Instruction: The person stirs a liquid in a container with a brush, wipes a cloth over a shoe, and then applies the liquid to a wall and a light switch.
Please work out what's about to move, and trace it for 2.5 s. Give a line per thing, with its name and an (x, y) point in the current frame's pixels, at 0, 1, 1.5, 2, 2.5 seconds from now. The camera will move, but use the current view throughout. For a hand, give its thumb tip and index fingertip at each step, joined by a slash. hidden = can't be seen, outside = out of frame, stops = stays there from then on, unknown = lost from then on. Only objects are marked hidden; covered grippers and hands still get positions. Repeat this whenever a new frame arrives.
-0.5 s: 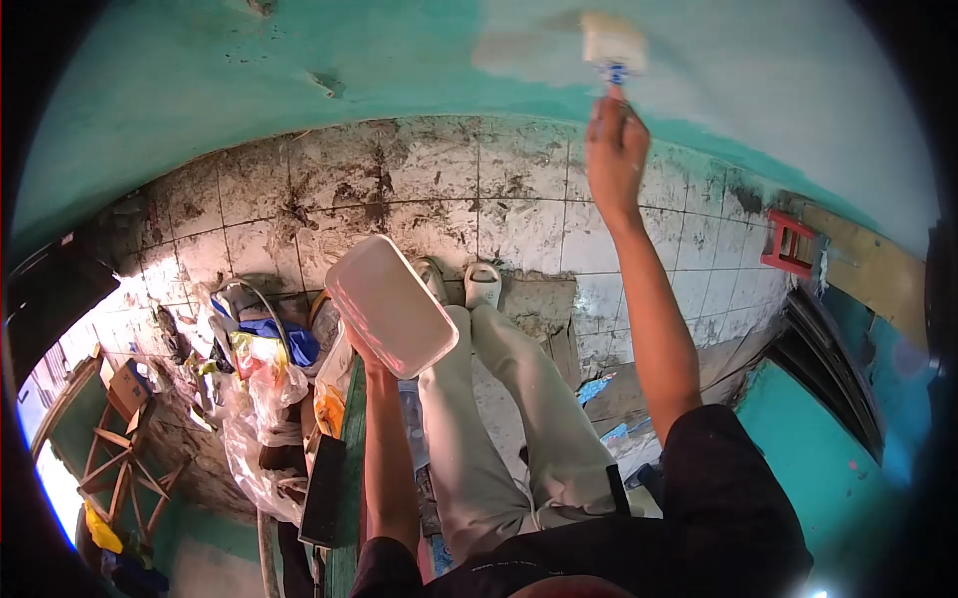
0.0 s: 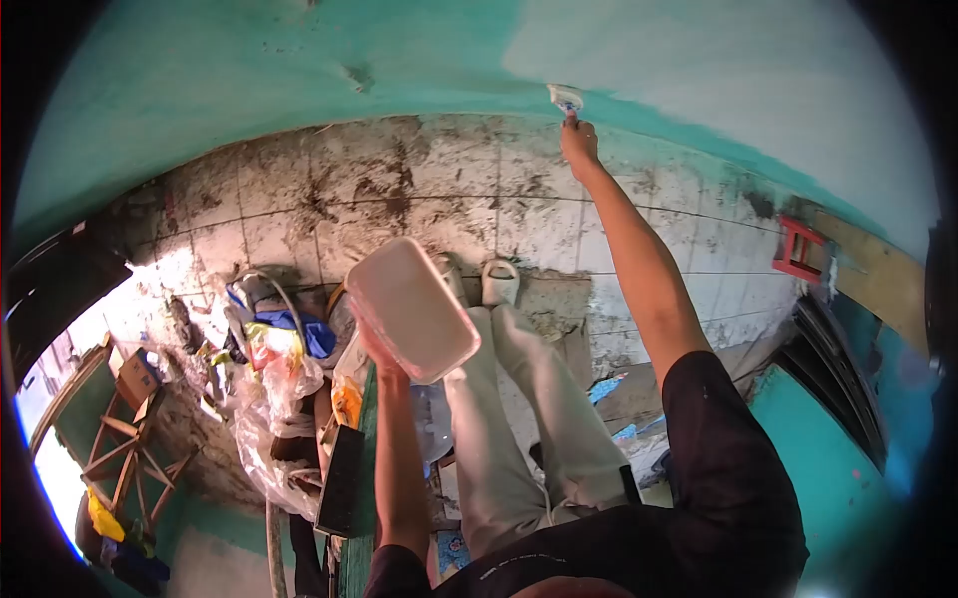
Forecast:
paintbrush with blue handle: (569, 109) (772, 32) hidden hidden hidden
rectangular plastic paint container: hidden (435, 393) (480, 518) hidden hidden
right hand: (569, 113)/(564, 132) (781, 52)/(741, 87) unknown

